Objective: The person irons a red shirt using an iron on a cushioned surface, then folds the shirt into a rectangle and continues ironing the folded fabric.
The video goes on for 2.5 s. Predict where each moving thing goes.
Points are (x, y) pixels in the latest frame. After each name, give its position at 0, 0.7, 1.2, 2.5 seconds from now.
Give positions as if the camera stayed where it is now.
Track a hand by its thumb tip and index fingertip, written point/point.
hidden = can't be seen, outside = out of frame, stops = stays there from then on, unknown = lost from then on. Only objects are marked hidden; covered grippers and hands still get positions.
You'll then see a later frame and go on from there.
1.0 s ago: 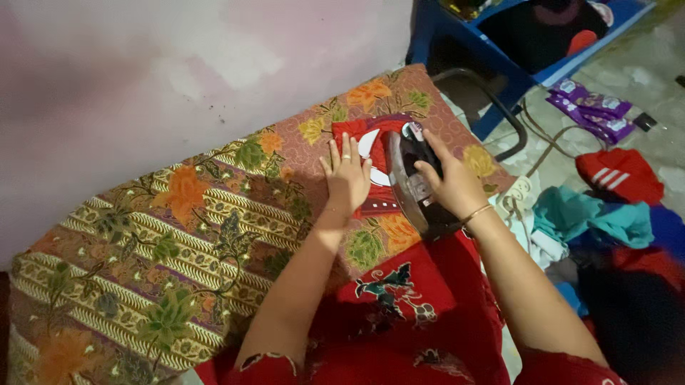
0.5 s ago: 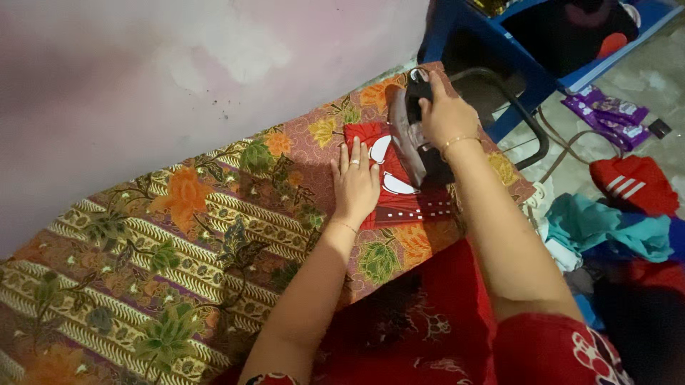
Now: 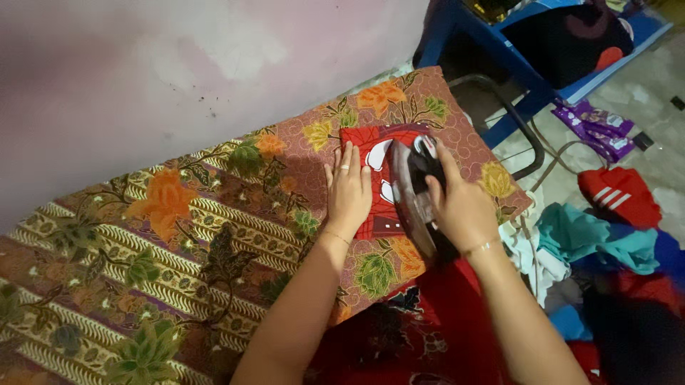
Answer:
black and grey clothes iron: (421, 197) (411, 202) (392, 161) (386, 200)
left hand: (366, 168)/(355, 145) (335, 150)/(334, 136) (317, 147)/(324, 137) (303, 147)/(317, 139)
right hand: (429, 180)/(442, 143) (417, 185)/(427, 148) (382, 125)/(387, 99) (389, 176)/(396, 146)

